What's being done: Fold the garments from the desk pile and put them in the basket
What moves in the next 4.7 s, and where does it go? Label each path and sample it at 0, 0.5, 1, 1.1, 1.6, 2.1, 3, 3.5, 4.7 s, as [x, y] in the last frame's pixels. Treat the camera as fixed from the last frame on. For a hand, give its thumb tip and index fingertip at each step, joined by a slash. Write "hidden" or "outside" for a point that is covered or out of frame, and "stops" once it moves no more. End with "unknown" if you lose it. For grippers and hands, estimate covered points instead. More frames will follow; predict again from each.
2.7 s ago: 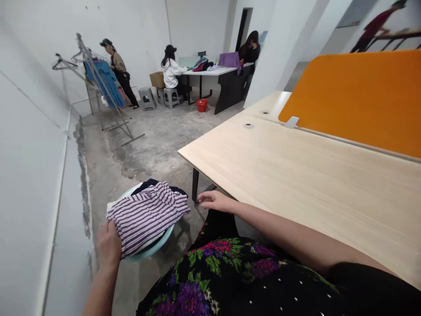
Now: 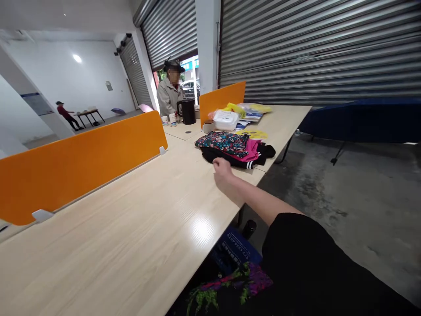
dark floral shirt: [224, 142] [193, 168] [146, 208] [133, 228] [127, 239] [96, 284] [126, 259] [135, 265] [138, 252]

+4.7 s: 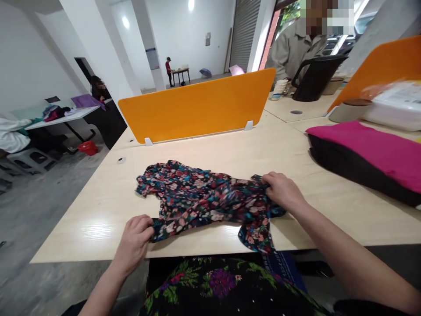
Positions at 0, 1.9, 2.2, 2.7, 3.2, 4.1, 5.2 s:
dark floral shirt: [205, 198] [199, 218] [201, 218] [197, 179] [194, 177] [204, 196] [203, 199]
left hand: [148, 232]/[154, 237] [160, 206]/[156, 209] [154, 192]/[156, 188] [159, 163]/[154, 156] [123, 185]/[125, 183] [156, 223]/[159, 231] [199, 262]/[191, 246]
right hand: [270, 188]/[260, 186] [206, 186]/[205, 176] [215, 168]/[212, 170] [220, 158]/[219, 149] [257, 165]/[252, 159] [257, 220]/[257, 221] [243, 260]/[251, 256]

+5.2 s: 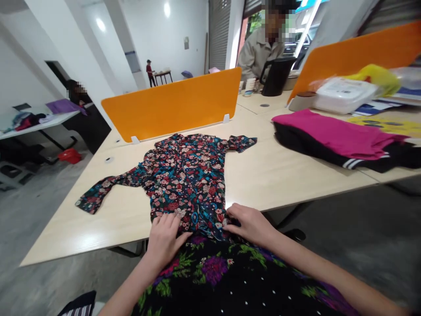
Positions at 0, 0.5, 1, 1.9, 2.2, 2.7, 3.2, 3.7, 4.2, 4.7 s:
dark floral shirt: [187, 182] [185, 187] [185, 189] [189, 191] [191, 190] [189, 190] [187, 188] [187, 187] [190, 187] [186, 192]
left hand: [188, 233]/[180, 222] [153, 241]/[149, 247] [162, 242]/[168, 232] [153, 236]/[153, 225] [165, 248]/[168, 232] [164, 241]/[163, 228] [128, 249]/[131, 247] [155, 212]/[158, 201] [152, 177]/[150, 170] [143, 174]/[140, 167]
right hand: [223, 224]/[229, 221] [236, 229]/[233, 223] [225, 240]/[216, 234] [244, 210]/[238, 206] [243, 235]/[237, 236] [267, 218]/[259, 216] [239, 228]/[233, 231] [229, 205]/[223, 197] [211, 159]/[208, 152] [212, 149]/[212, 144]

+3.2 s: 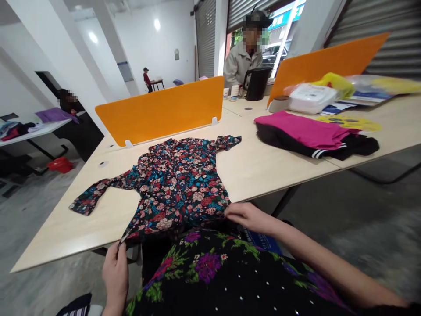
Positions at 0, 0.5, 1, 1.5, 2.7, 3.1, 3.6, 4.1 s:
dark floral shirt: [180, 184] [180, 184] [183, 185] [180, 190] [176, 181] [179, 179] stops
left hand: [125, 244]/[128, 243] [151, 208]/[153, 198] [147, 177]/[145, 171] [139, 175]/[136, 170] [153, 183]/[152, 174] [161, 185]/[161, 176] [187, 197]/[188, 185] [185, 196]/[187, 185]
right hand: [227, 216]/[223, 220] [219, 197]/[213, 191] [202, 157]/[199, 152] [203, 150]/[203, 145] [196, 171]/[193, 162] [226, 163]/[225, 166] [227, 223]/[218, 217] [233, 225]/[231, 227]

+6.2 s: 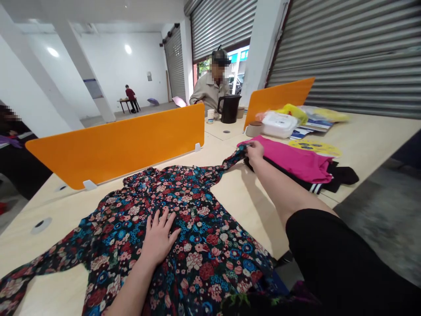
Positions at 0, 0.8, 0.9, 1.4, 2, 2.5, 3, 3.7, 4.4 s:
dark floral shirt: [164, 230] [164, 243] [164, 245] [167, 242] [164, 242] [166, 240] [165, 246] stops
left hand: [178, 229]/[175, 213] [180, 231]/[177, 215] [179, 229]/[175, 215] [134, 208]/[130, 211] [108, 227]/[108, 231] [26, 266]/[22, 287] [27, 231]/[39, 228] [121, 223]/[123, 218] [128, 223]/[127, 216]
right hand: [245, 146]/[244, 143] [175, 178]/[171, 176] [177, 185]/[175, 182] [177, 192]/[176, 189] [172, 200]/[167, 191] unknown

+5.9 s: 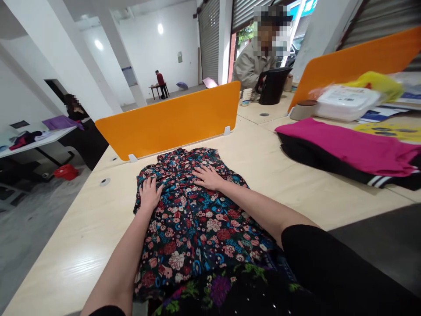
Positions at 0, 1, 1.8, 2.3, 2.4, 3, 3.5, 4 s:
dark floral shirt: [192, 211] [193, 213] [200, 236] [197, 235] [191, 217] [187, 184] [186, 201] [188, 213]
left hand: [162, 186]/[155, 178] [133, 295]/[133, 278] [149, 303]/[141, 270] [141, 289]/[138, 261] [135, 242]/[135, 228] [141, 204]/[136, 209] [126, 246]/[124, 252] [160, 211]/[163, 206]
right hand: [194, 182]/[191, 172] [306, 245]/[299, 243] [296, 256]/[271, 237] [278, 241]/[270, 241] [252, 199]/[249, 202] [230, 174]/[235, 173] [241, 196]/[238, 194] [204, 200]/[197, 191]

